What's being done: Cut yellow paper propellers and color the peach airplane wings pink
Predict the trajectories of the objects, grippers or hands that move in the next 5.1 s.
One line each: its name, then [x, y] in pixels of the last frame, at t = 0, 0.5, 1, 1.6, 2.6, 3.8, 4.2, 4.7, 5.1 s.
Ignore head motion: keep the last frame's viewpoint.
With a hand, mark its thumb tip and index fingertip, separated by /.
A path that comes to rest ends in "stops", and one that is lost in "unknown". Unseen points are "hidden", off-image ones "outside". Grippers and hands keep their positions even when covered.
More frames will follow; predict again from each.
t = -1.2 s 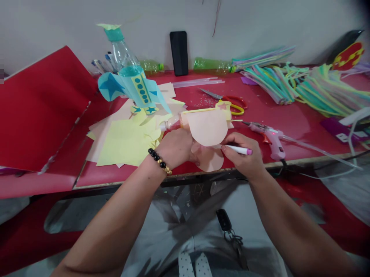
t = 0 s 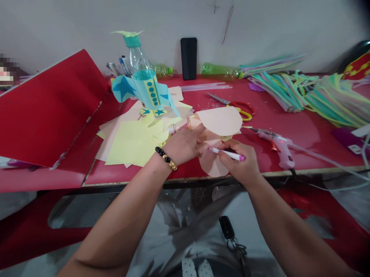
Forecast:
white and pink marker: [229, 154] [231, 154] [229, 155] [233, 151] [237, 154] [236, 157] [228, 152] [223, 154] [222, 154]
left hand: [202, 149]/[203, 135] [202, 150]/[203, 137] [203, 149]/[203, 139] [202, 149]/[204, 140] [206, 155]/[202, 145] [204, 159]/[202, 144] [200, 156]/[204, 137] stops
right hand: [219, 153]/[218, 152] [221, 152]/[221, 151] [219, 154]/[217, 152] [224, 150]/[223, 149] [226, 152]/[225, 152] [224, 153]/[223, 152] [218, 152]/[217, 149] [214, 153]/[213, 152] [214, 155]/[210, 152]

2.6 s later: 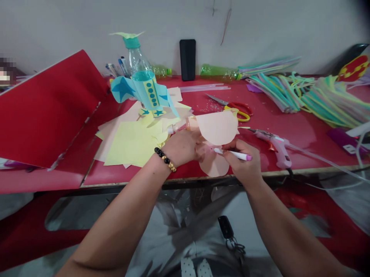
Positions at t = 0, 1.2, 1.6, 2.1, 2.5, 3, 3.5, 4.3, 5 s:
white and pink marker: [235, 154] [234, 157] [227, 152] [222, 154] [220, 155] [222, 155] [232, 149] stops
left hand: [204, 156]/[201, 146] [203, 159]/[201, 144] [198, 157]/[203, 137] [199, 157]/[203, 136] [198, 157]/[203, 139] [199, 157]/[203, 139] [203, 153]/[203, 137] [202, 156]/[201, 140] [202, 157]/[200, 144]
right hand: [224, 152]/[223, 152] [222, 153]/[221, 153] [216, 152]/[215, 149] [212, 154]/[211, 152] [212, 155]/[209, 153] [213, 154]/[211, 152] [222, 146]/[219, 144] stops

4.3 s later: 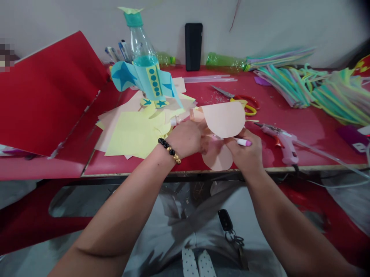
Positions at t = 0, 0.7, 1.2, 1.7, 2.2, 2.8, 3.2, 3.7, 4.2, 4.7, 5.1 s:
white and pink marker: [239, 141] [239, 142] [252, 145] [244, 146] [249, 145] [242, 147] [246, 146] [245, 147] [248, 146] [248, 148] [252, 150]
right hand: [227, 139]/[224, 135] [227, 139]/[224, 136] [241, 141]/[241, 143] [233, 145]/[231, 143] [239, 142]/[237, 142] [231, 145]/[229, 144] [235, 144]/[236, 145] [234, 144]/[234, 144] [237, 143]/[239, 145] [235, 146]/[236, 148] [240, 147]/[239, 150]

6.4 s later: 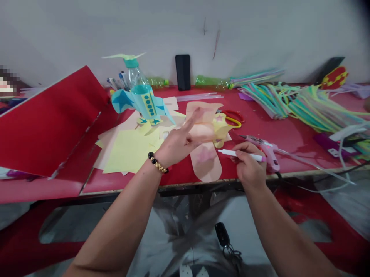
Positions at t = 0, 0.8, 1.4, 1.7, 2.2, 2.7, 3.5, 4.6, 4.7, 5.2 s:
peach bottle airplane: [205, 132] [202, 138] [206, 122] [197, 124] [186, 124] [187, 118] [186, 117] [184, 117] [185, 117] [190, 97]
white and pink marker: [243, 155] [254, 149] [256, 148] [257, 147] [237, 118] [216, 112] [215, 109] [205, 77] [202, 76] [214, 48]
left hand: [198, 143]/[198, 113] [173, 142]/[174, 129] [189, 103]/[191, 92] [198, 83]/[209, 90] [190, 79]/[200, 84] [185, 77]/[214, 75] [148, 142]/[150, 142] [151, 144]/[145, 137] [152, 147]/[146, 139] [161, 153]/[154, 144]
right hand: [236, 151]/[234, 151] [248, 142]/[244, 137] [245, 144]/[251, 136] [245, 147]/[250, 137] [209, 124]/[225, 107] [208, 126]/[207, 107] [220, 119]/[208, 110] [185, 89]/[199, 74] [182, 89]/[196, 78] [191, 60]/[199, 55]

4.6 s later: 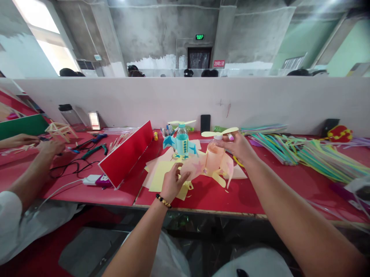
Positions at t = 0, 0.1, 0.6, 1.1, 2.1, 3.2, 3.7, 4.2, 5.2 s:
peach bottle airplane: [214, 158] [215, 157] [217, 146] [203, 124] [196, 127] stops
white and pink marker: [227, 138] [225, 137] [230, 123] [210, 107] [205, 111] [212, 176] [216, 177] [217, 181] [214, 179]
left hand: [189, 172]/[184, 167] [189, 175]/[184, 169] [195, 180]/[189, 173] [198, 184]/[193, 175] [196, 183]/[193, 175] [200, 166]/[199, 164] [203, 176]/[199, 167] [202, 184]/[208, 170] [209, 185]/[215, 177]
right hand: [216, 143]/[222, 135] [214, 142]/[221, 137] [217, 127]/[222, 124] [204, 110]/[208, 108] [200, 113]/[206, 111] [212, 178]/[210, 182] [215, 178]/[214, 178] [216, 182]/[212, 182] [214, 178]/[215, 183]

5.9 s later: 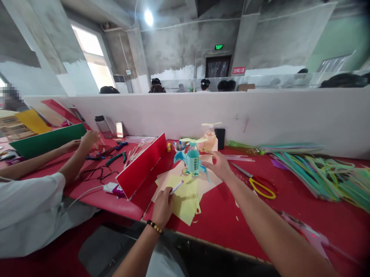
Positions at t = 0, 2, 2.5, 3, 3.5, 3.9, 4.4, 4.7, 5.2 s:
white and pink marker: [176, 187] [172, 163] hidden hidden hidden hidden hidden hidden hidden
blue bottle airplane: [193, 159] [193, 142] stops
left hand: [172, 194]/[174, 192] [166, 168]/[170, 165] [185, 138]/[184, 135] [174, 153]/[174, 152] [177, 181]/[169, 172] [175, 161]/[175, 153] [179, 153]/[179, 151] [177, 153]/[177, 153] [172, 153]/[172, 153]
right hand: [202, 162]/[207, 152] [194, 129]/[197, 127] [229, 178]/[232, 166] [238, 221]/[238, 206] [221, 231]/[219, 211] [207, 230]/[208, 207] [209, 229]/[211, 206] [209, 227]/[211, 204] [216, 158]/[208, 152]

